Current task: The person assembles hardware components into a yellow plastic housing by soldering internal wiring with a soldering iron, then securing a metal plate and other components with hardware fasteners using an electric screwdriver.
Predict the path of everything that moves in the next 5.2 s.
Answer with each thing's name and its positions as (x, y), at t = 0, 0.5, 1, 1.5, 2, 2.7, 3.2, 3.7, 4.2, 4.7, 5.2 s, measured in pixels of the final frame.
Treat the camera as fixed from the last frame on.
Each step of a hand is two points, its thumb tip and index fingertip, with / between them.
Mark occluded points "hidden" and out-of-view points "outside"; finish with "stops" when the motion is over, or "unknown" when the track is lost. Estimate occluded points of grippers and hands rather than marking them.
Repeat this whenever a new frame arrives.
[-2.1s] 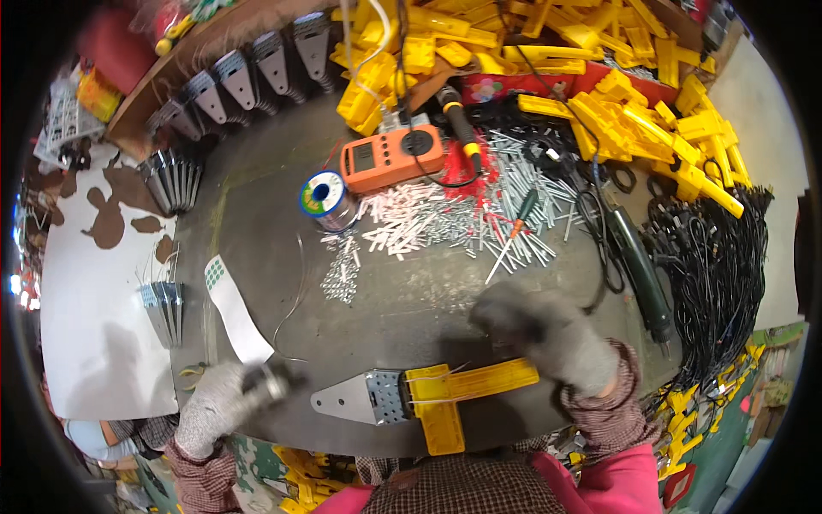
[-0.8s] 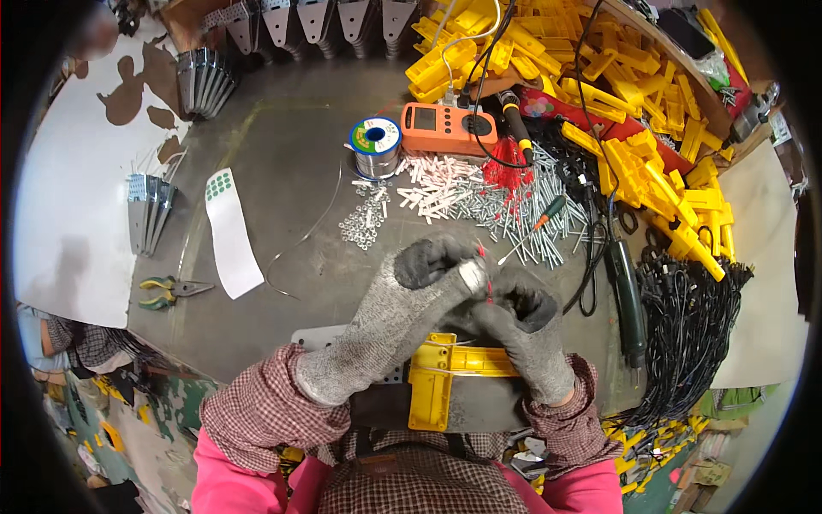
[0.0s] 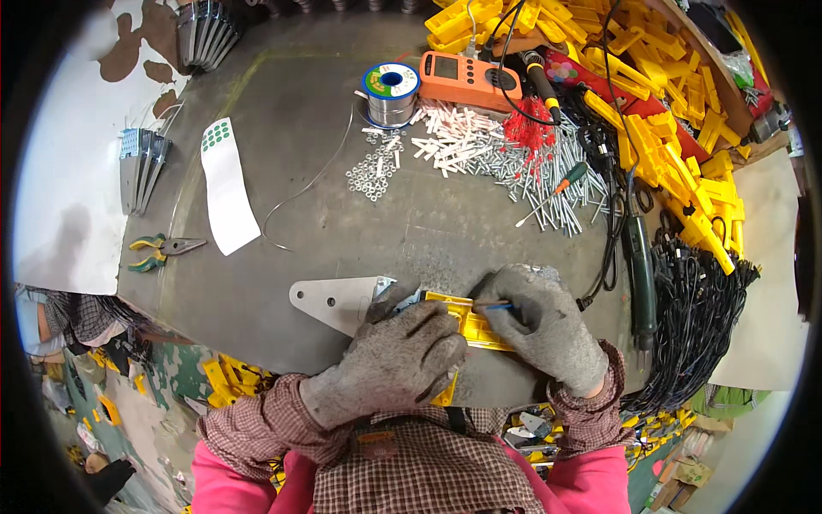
yellow plastic housing with metal hinge plate: (447, 316) (451, 336) (456, 335) (455, 336) (452, 340) (444, 361) (403, 295) (398, 302) (440, 355) (446, 323) (450, 316)
small component with red and black wires: (491, 306) (501, 280) (500, 281) (500, 281) (495, 288) (481, 300) hidden hidden hidden (480, 275) (474, 302)
left hand: (443, 362)/(458, 349) (473, 312)/(479, 284) (478, 296)/(471, 252) (489, 295)/(482, 254) (484, 297)/(483, 278) (471, 316)/(485, 256) (490, 335)/(544, 297) (477, 326)/(537, 285) (479, 332)/(531, 287) (411, 288)/(453, 256) (419, 389)/(447, 369)
right hand: (486, 317)/(483, 305) (505, 276)/(496, 288) (511, 264)/(501, 251) (508, 272)/(499, 270) (497, 291)/(501, 285) (491, 299)/(491, 297) (486, 302)/(496, 295) (481, 314)/(487, 300) (488, 316)/(495, 306) (483, 286)/(493, 289) (478, 318)/(475, 304)

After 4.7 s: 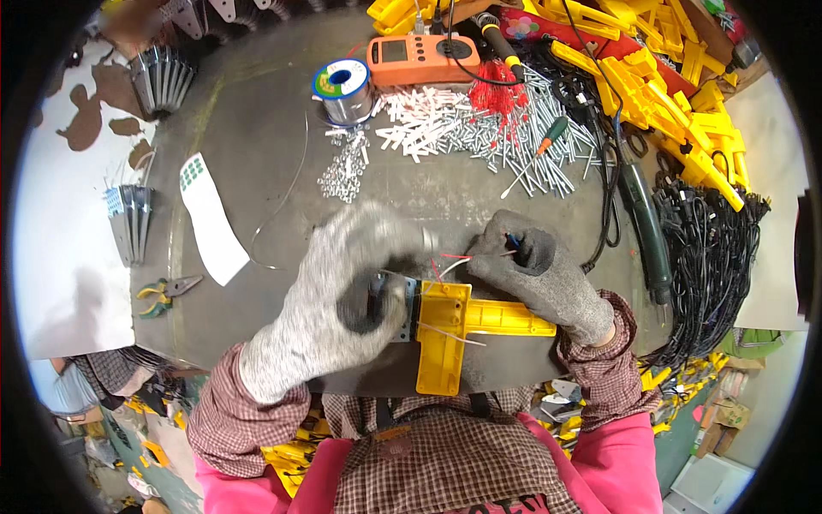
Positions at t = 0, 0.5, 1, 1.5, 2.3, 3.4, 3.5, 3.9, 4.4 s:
yellow plastic housing with metal hinge plate: (443, 312) (454, 303) (443, 355) (440, 321) (441, 316) (415, 316) (413, 318) (445, 314) (444, 310)
small component with red and black wires: (469, 256) (477, 285) (479, 318) (464, 263) (476, 296) hidden hidden (470, 290) (474, 283)
left hand: (393, 286)/(429, 245) (428, 383)/(454, 358) (455, 331)/(470, 303) (469, 322)/(470, 275) (467, 309)/(464, 292) (465, 322)/(496, 279) (469, 323)/(488, 265) (448, 293)/(459, 258) (359, 315)/(378, 280)
right hand: (474, 267)/(485, 269) (475, 301)/(470, 287) (496, 332)/(493, 302) (501, 276)/(487, 270) (492, 308)/(487, 289) (478, 297)/(487, 289) (491, 299)/(499, 284) (490, 305)/(485, 285) (493, 312)/(501, 300)

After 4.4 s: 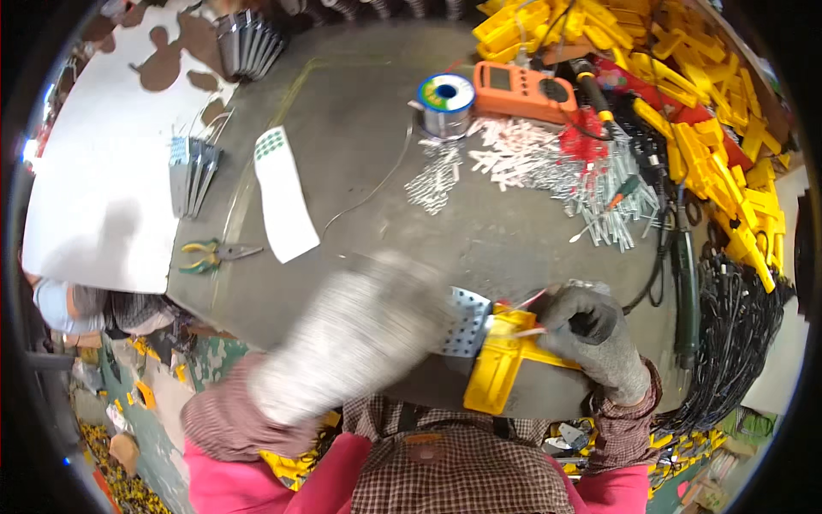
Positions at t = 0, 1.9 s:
small component with red and black wires: (537, 315) (556, 323)
black and yellow soldering iron: (595, 95) (658, 208)
strand of solder wire: (372, 193) (463, 229)
left hand: (414, 323)/(441, 294) (493, 301)/(535, 258)
right hand: (541, 344)/(550, 334) (679, 177)/(653, 172)

